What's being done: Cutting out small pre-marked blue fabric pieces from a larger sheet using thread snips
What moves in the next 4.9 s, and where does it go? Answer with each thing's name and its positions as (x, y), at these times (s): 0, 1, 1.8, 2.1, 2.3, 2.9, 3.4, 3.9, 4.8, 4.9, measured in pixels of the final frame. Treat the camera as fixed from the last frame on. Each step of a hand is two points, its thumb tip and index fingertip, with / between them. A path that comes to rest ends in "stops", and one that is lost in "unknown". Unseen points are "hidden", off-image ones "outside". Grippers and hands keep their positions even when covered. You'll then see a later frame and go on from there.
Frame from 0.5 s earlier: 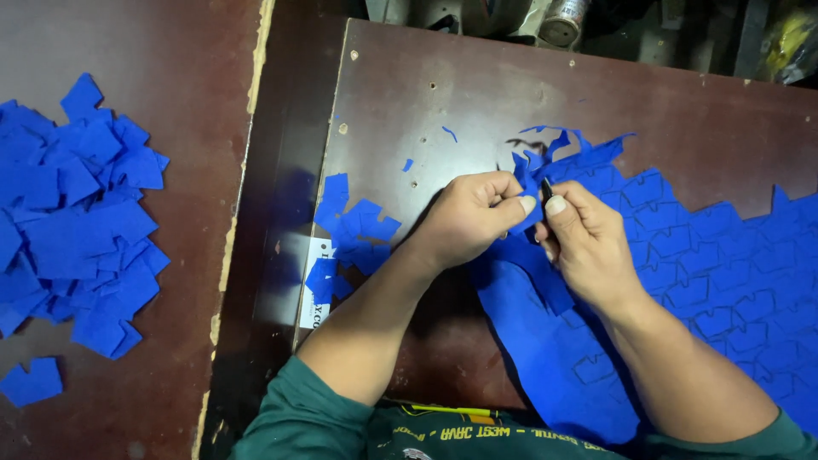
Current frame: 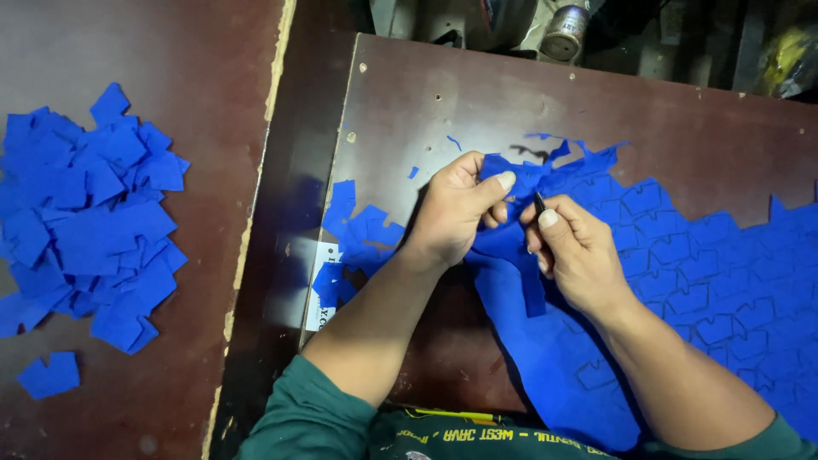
black thread snips: (541, 208) (524, 218) (535, 211) (535, 209) (536, 208) (536, 207) stops
left hand: (508, 179)/(506, 180) (495, 169)/(499, 167) (507, 180)/(511, 188) (510, 184)/(512, 190) (511, 186)/(513, 194) (512, 183)/(513, 195) (510, 176)/(513, 191) (516, 183)/(518, 198) stops
right hand: (544, 210)/(522, 219) (533, 224)/(513, 228) (544, 215)/(515, 217) (544, 215)/(516, 221) (544, 215)/(517, 220) (546, 213)/(520, 220) (544, 215)/(520, 221) (547, 209)/(525, 225) stops

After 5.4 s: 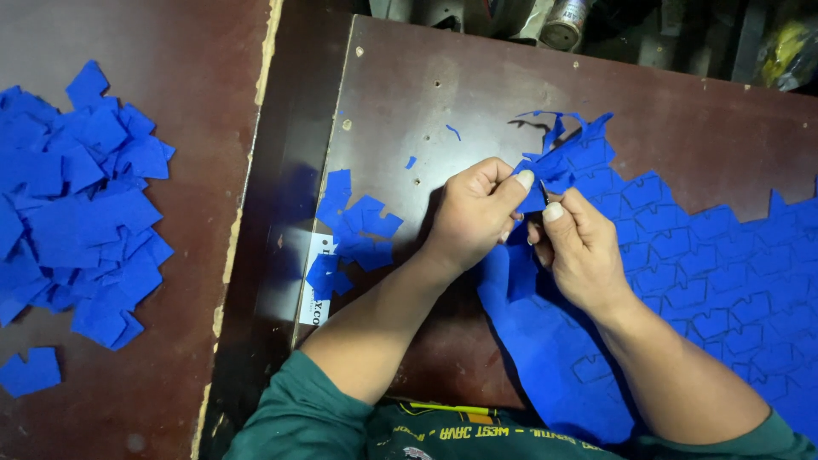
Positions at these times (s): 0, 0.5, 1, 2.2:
black thread snips: (546, 197) (549, 199) (552, 196) (586, 189)
left hand: (523, 179)/(525, 196) (528, 186)/(527, 206) (514, 181)/(517, 178) (515, 174)/(520, 174)
right hand: (553, 203)/(528, 211) (554, 202)/(529, 206) (560, 202)/(533, 204) (559, 195)/(560, 179)

